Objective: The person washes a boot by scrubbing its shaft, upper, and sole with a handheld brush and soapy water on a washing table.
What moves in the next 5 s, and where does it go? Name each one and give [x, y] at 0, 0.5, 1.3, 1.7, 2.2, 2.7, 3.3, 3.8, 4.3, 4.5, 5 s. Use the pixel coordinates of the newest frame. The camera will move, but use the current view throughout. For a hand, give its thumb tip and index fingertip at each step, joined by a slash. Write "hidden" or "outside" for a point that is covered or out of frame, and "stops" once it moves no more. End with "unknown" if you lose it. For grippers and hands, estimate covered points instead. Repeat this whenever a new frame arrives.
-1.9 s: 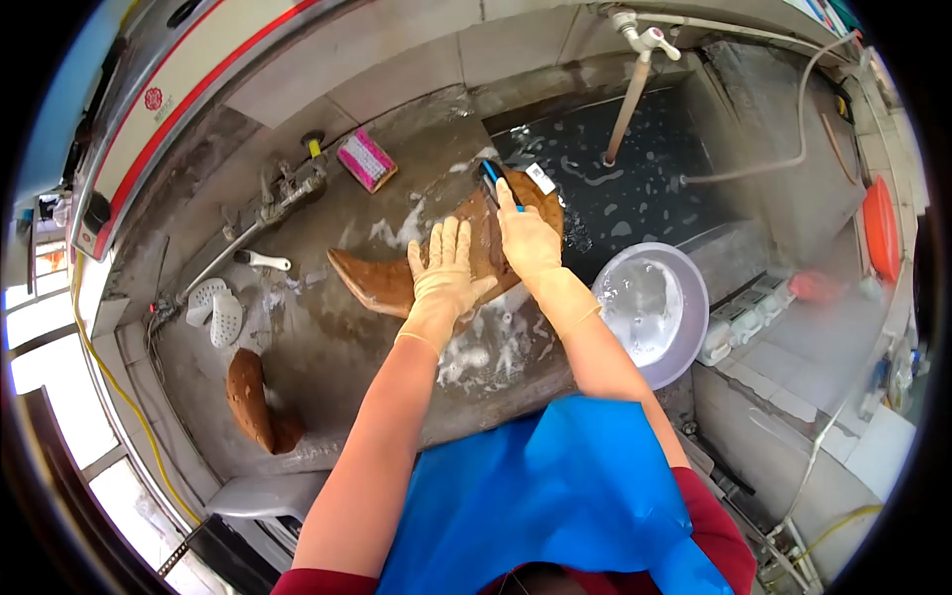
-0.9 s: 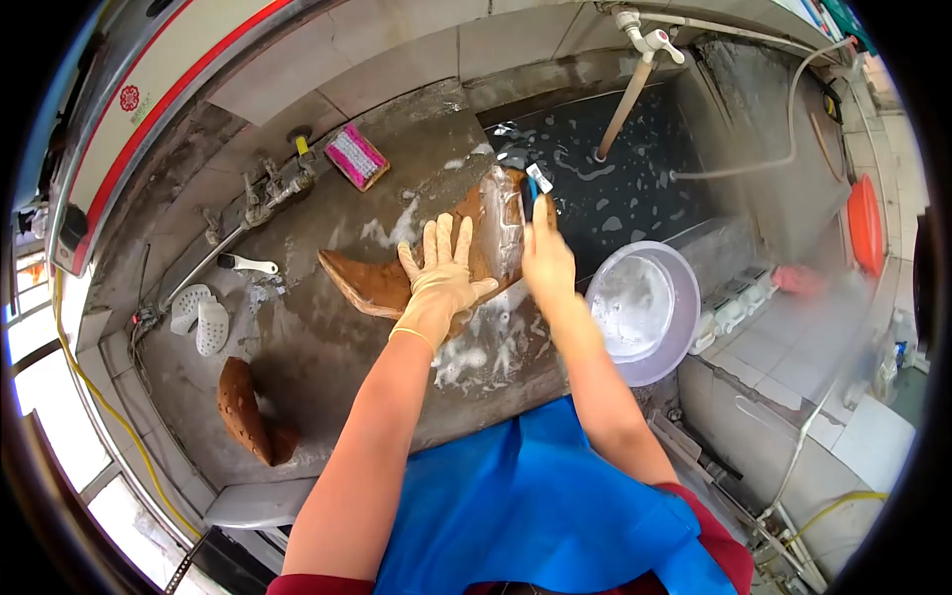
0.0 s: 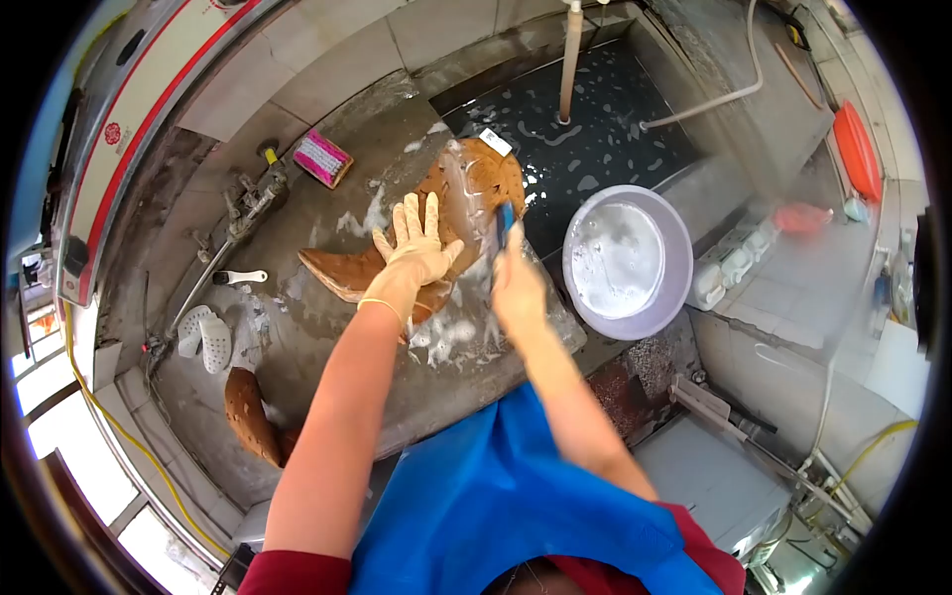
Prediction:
brown cut-out cowboy boot: [443, 232] [422, 245] [420, 238] [417, 239] [421, 236] [417, 234] [424, 235] [434, 231] [411, 277] [412, 280] [397, 277]
blue and black scrub brush: [507, 223] [620, 253] [406, 230] [442, 225] [451, 246] [444, 138] [494, 174] [464, 264] [494, 267] [622, 241] [477, 206]
left hand: [457, 244]/[429, 198] [429, 283]/[384, 231] [436, 279]/[393, 231] [438, 280]/[393, 232] [438, 284]/[393, 237] [440, 283]/[394, 234] [447, 280]/[392, 231] [449, 284]/[390, 229] [421, 351]/[383, 277] [428, 300]/[418, 241] [436, 292]/[474, 240]
right hand: [499, 263]/[518, 230] [615, 280]/[629, 251] [425, 262]/[416, 225] [456, 260]/[454, 223] [466, 282]/[463, 240] [452, 174]/[455, 141] [497, 208]/[509, 171] [483, 279]/[499, 241] [498, 308]/[514, 267] [613, 265]/[633, 241] [483, 243]/[489, 205]

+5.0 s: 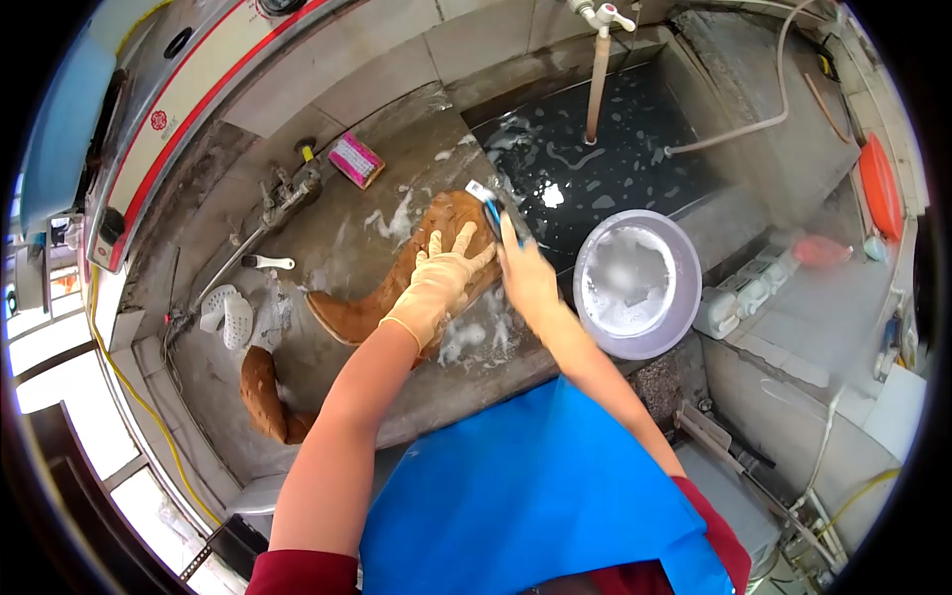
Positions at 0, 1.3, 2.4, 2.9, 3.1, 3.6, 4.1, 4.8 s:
blue and black scrub brush: [497, 219] [505, 223] [595, 256] [512, 234] [455, 179] [484, 207] [421, 195] [423, 192]
left hand: [451, 296]/[492, 250] [453, 282]/[494, 246] [447, 294]/[491, 247] [459, 276]/[480, 216] [462, 271]/[486, 235] [466, 269]/[486, 226] [458, 276]/[484, 225] [456, 270]/[483, 223]
right hand: [499, 254]/[509, 219] [503, 256]/[516, 227] [585, 292]/[607, 259] [524, 268]/[528, 232] [465, 206]/[464, 180] [503, 235]/[492, 203] [447, 209]/[430, 189] [454, 205]/[440, 185]

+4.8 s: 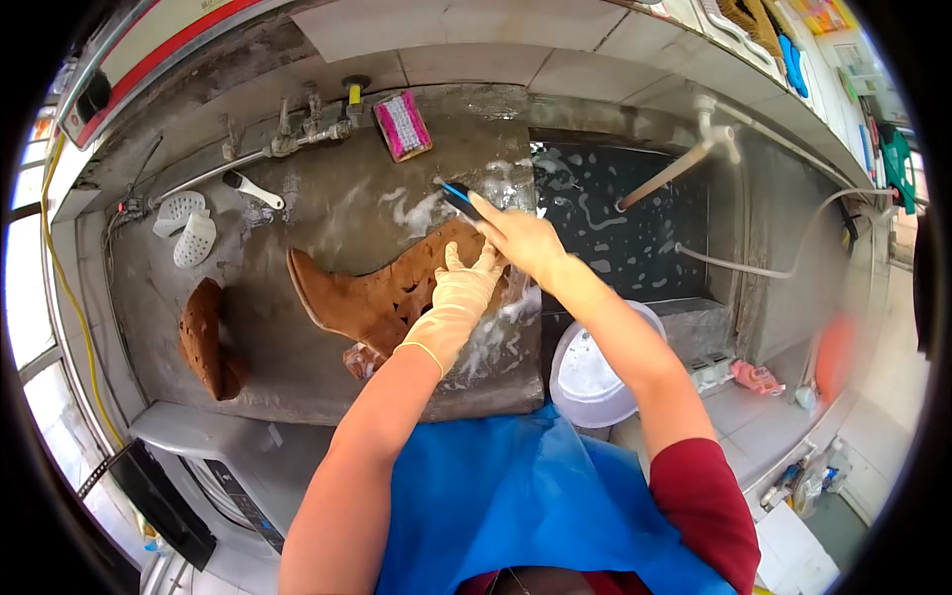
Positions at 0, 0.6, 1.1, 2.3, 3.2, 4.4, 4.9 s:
blue and black scrub brush: [464, 201] [513, 224] [521, 281] [492, 220] [471, 232] [515, 315] [529, 338]
left hand: [460, 292]/[504, 255] [466, 294]/[500, 252] [454, 295]/[502, 248] [449, 312]/[490, 287] [447, 315]/[490, 289] [454, 310]/[493, 284] [490, 330]/[492, 283]
right hand: [491, 232]/[484, 201] [509, 257]/[527, 224] [509, 314]/[530, 285] [489, 251]/[504, 220] [481, 267]/[485, 230] [506, 339]/[532, 306] [520, 363]/[540, 339]

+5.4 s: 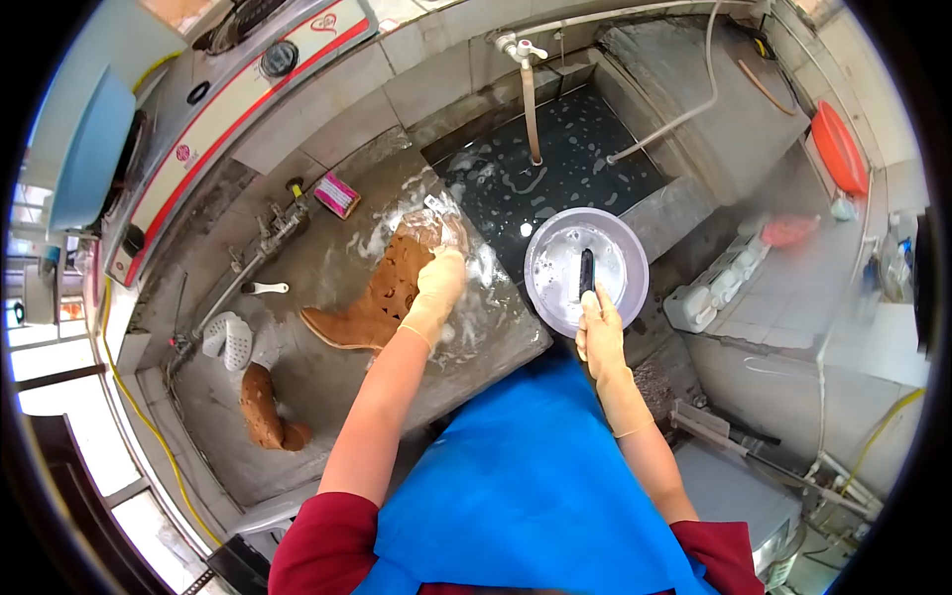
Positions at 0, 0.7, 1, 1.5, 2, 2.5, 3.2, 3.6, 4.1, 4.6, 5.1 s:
brown cut-out cowboy boot: [390, 292] [294, 359] [351, 355] [425, 273] [417, 277] [417, 280] [420, 277] [423, 276] [426, 268] [419, 289] [412, 290]
blue and black scrub brush: [588, 274] [578, 271] [570, 273] [586, 271] [475, 293] [411, 244] [420, 210] [439, 209] [450, 296] [492, 253] [510, 263]
left hand: [457, 262]/[449, 250] [243, 416]/[232, 380] [258, 367]/[257, 351] [409, 219]/[404, 183] [423, 336]/[373, 294] [434, 332]/[394, 287] [438, 326]/[409, 267] [438, 323]/[420, 266] [439, 322]/[419, 266] [421, 352]/[403, 289] [428, 306]/[451, 262]
right hand: [587, 297]/[594, 281] [580, 294]/[585, 280] [574, 296]/[577, 279] [584, 287]/[601, 264] [489, 317]/[489, 282] [421, 268]/[420, 241] [432, 234]/[430, 207] [448, 235]/[452, 209] [457, 301]/[466, 266] [492, 281]/[508, 258] [515, 290]/[525, 262]

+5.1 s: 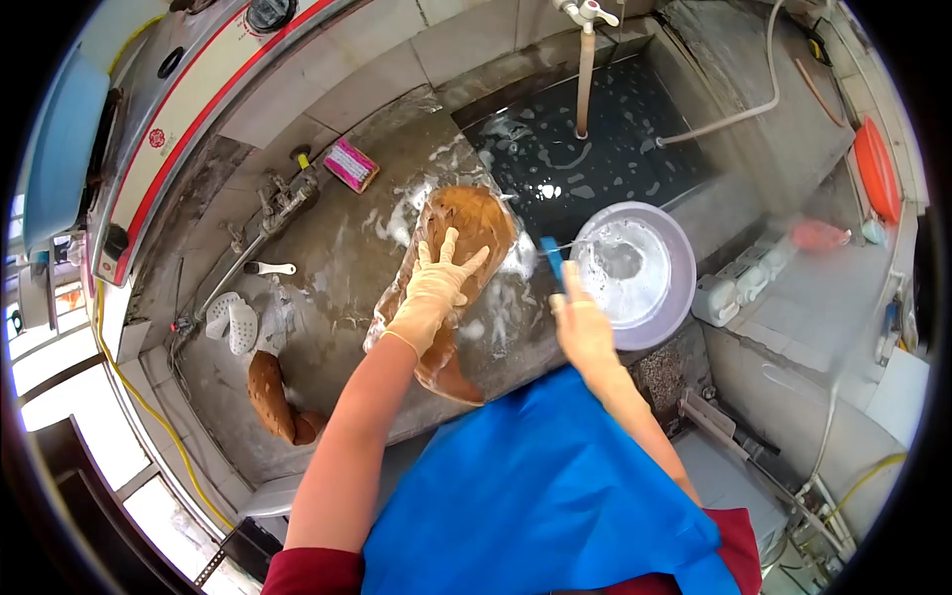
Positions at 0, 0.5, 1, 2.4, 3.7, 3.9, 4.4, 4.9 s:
blue and black scrub brush: [555, 262] [471, 223] [411, 202] [487, 193] [505, 202] [501, 212] [618, 253] [462, 178]
right hand: [558, 295]/[572, 262] [485, 257]/[483, 223] [429, 224]/[417, 197] [489, 222]/[501, 191] [502, 225]/[521, 206] [499, 230]/[515, 205] [608, 277]/[634, 251] [472, 198]/[474, 171]

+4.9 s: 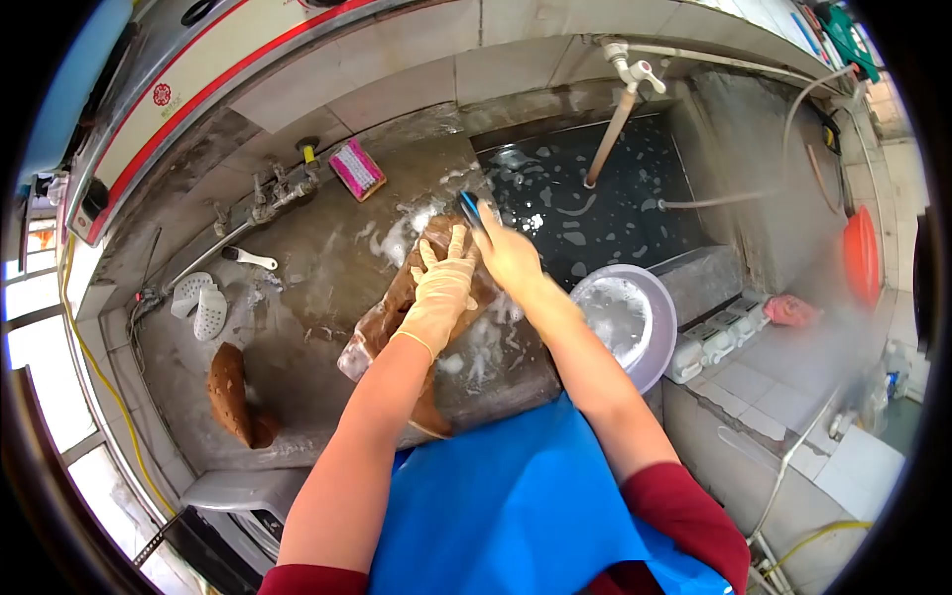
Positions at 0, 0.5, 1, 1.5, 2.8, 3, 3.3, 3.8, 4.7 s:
brown cut-out cowboy boot: [416, 309] [415, 302] [415, 313] [416, 313] [421, 311] [421, 311] [420, 313] [419, 320] [366, 287]
blue and black scrub brush: [473, 211] [464, 219] [480, 230] [418, 213] [508, 237] [514, 299] [507, 274] [625, 360] [626, 330]
left hand: [465, 311]/[479, 244] [460, 303]/[477, 248] [461, 303]/[477, 246] [459, 306]/[476, 248] [465, 304]/[479, 238] [466, 309]/[480, 241] [466, 307]/[478, 237] [403, 284]/[385, 253] [332, 314]/[338, 305]
right hand: [479, 234]/[486, 206] [480, 243]/[473, 211] [487, 245]/[471, 218] [440, 227]/[428, 207] [502, 258]/[521, 237] [506, 316]/[530, 287] [495, 300]/[523, 275] [615, 385]/[628, 366] [616, 352]/[623, 337]

